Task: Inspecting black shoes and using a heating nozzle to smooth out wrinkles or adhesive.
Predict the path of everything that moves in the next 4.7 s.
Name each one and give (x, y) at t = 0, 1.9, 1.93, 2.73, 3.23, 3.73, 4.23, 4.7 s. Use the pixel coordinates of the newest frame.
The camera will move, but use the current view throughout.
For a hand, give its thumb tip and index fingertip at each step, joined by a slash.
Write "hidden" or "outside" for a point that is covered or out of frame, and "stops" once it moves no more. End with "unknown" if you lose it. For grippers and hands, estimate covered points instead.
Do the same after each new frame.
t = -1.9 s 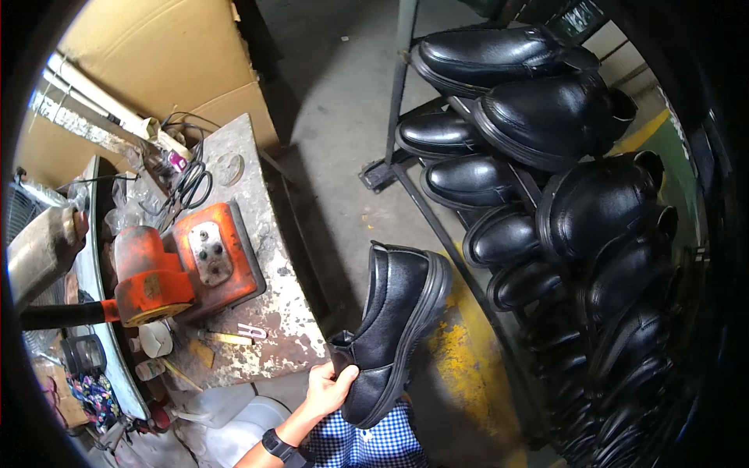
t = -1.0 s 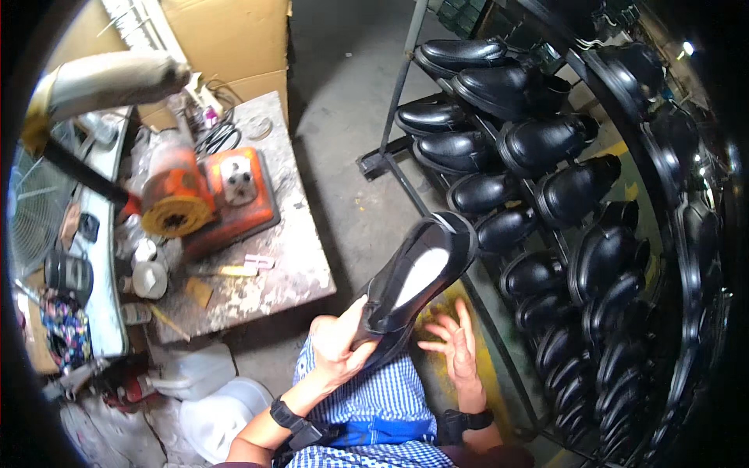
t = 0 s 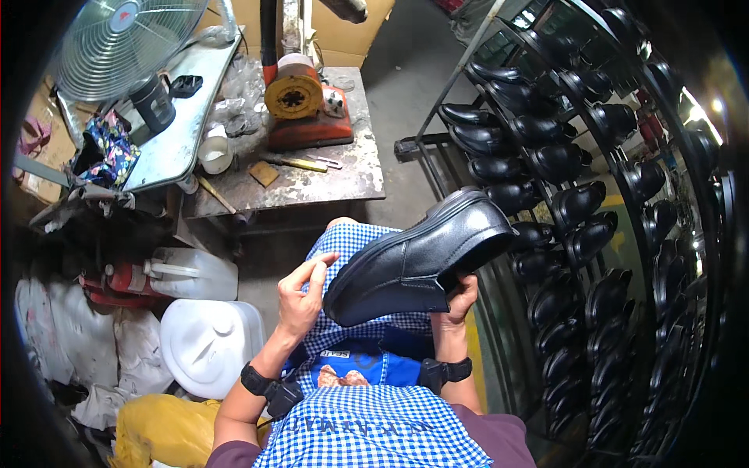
black leather slip-on shoe: (419, 260) (393, 220) (396, 217) (497, 31) (500, 24) (513, 26) (527, 22) (527, 22)
left hand: (321, 265)/(332, 256) (351, 233)/(363, 233) (355, 231)/(367, 228) (358, 251)/(359, 255) (367, 250)/(367, 247) (367, 234)/(367, 240) (365, 238)/(365, 245) (364, 240)/(364, 247)
right hand: (463, 273)/(455, 255) (408, 289)/(406, 262) (411, 287)/(411, 259) (499, 67)/(515, 61) (488, 41)/(517, 55) (494, 32)/(519, 54) (527, 22)/(536, 41) (553, 48)/(571, 76)

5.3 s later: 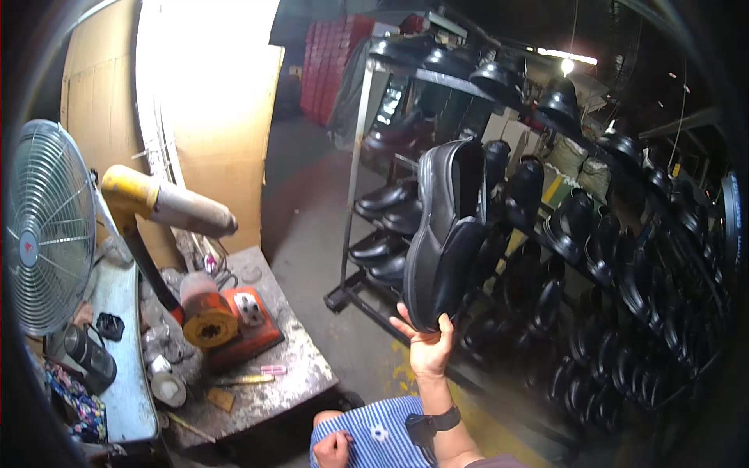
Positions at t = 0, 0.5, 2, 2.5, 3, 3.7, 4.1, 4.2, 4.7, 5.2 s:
black leather slip-on shoe: (445, 234) (408, 330) (354, 399) (387, 369) (427, 195) (420, 143) stops
black leather slip-on shoe: (494, 164) (494, 164) (494, 164) (494, 164) (494, 164) (494, 164) (480, 168) (475, 173) (372, 304) (327, 320)
left hand: (339, 434)/(345, 437) (334, 435)/(341, 437) (280, 393)/(286, 377) (315, 389)/(310, 370) (342, 418)/(343, 413) stops
right hand: (450, 310)/(442, 292) (446, 374)/(424, 376) (425, 410)/(421, 372) (453, 393)/(439, 367) (453, 252)/(466, 233) (429, 160)/(437, 171) (474, 176)/(461, 185) (469, 200)/(454, 203) (418, 354)/(390, 352) (373, 357)/(349, 358)

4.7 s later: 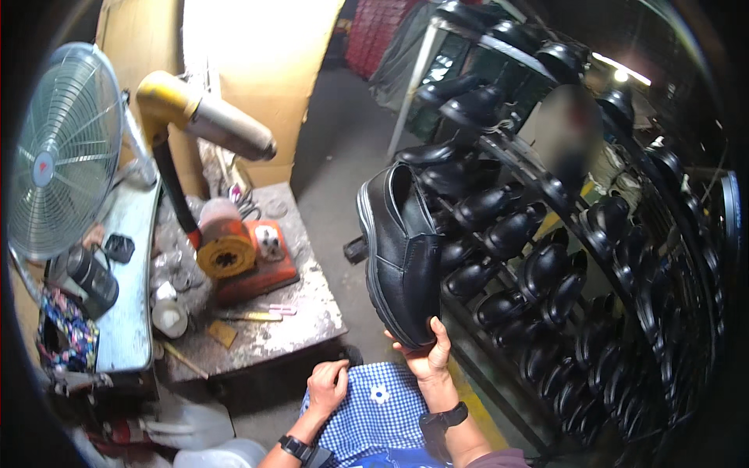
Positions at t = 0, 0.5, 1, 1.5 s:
black leather slip-on shoe: (401, 255) (353, 263) (307, 204) (291, 178)
right hand: (439, 316)/(409, 308) (392, 310)/(366, 307) (336, 232)/(314, 234) (319, 200)/(297, 204)

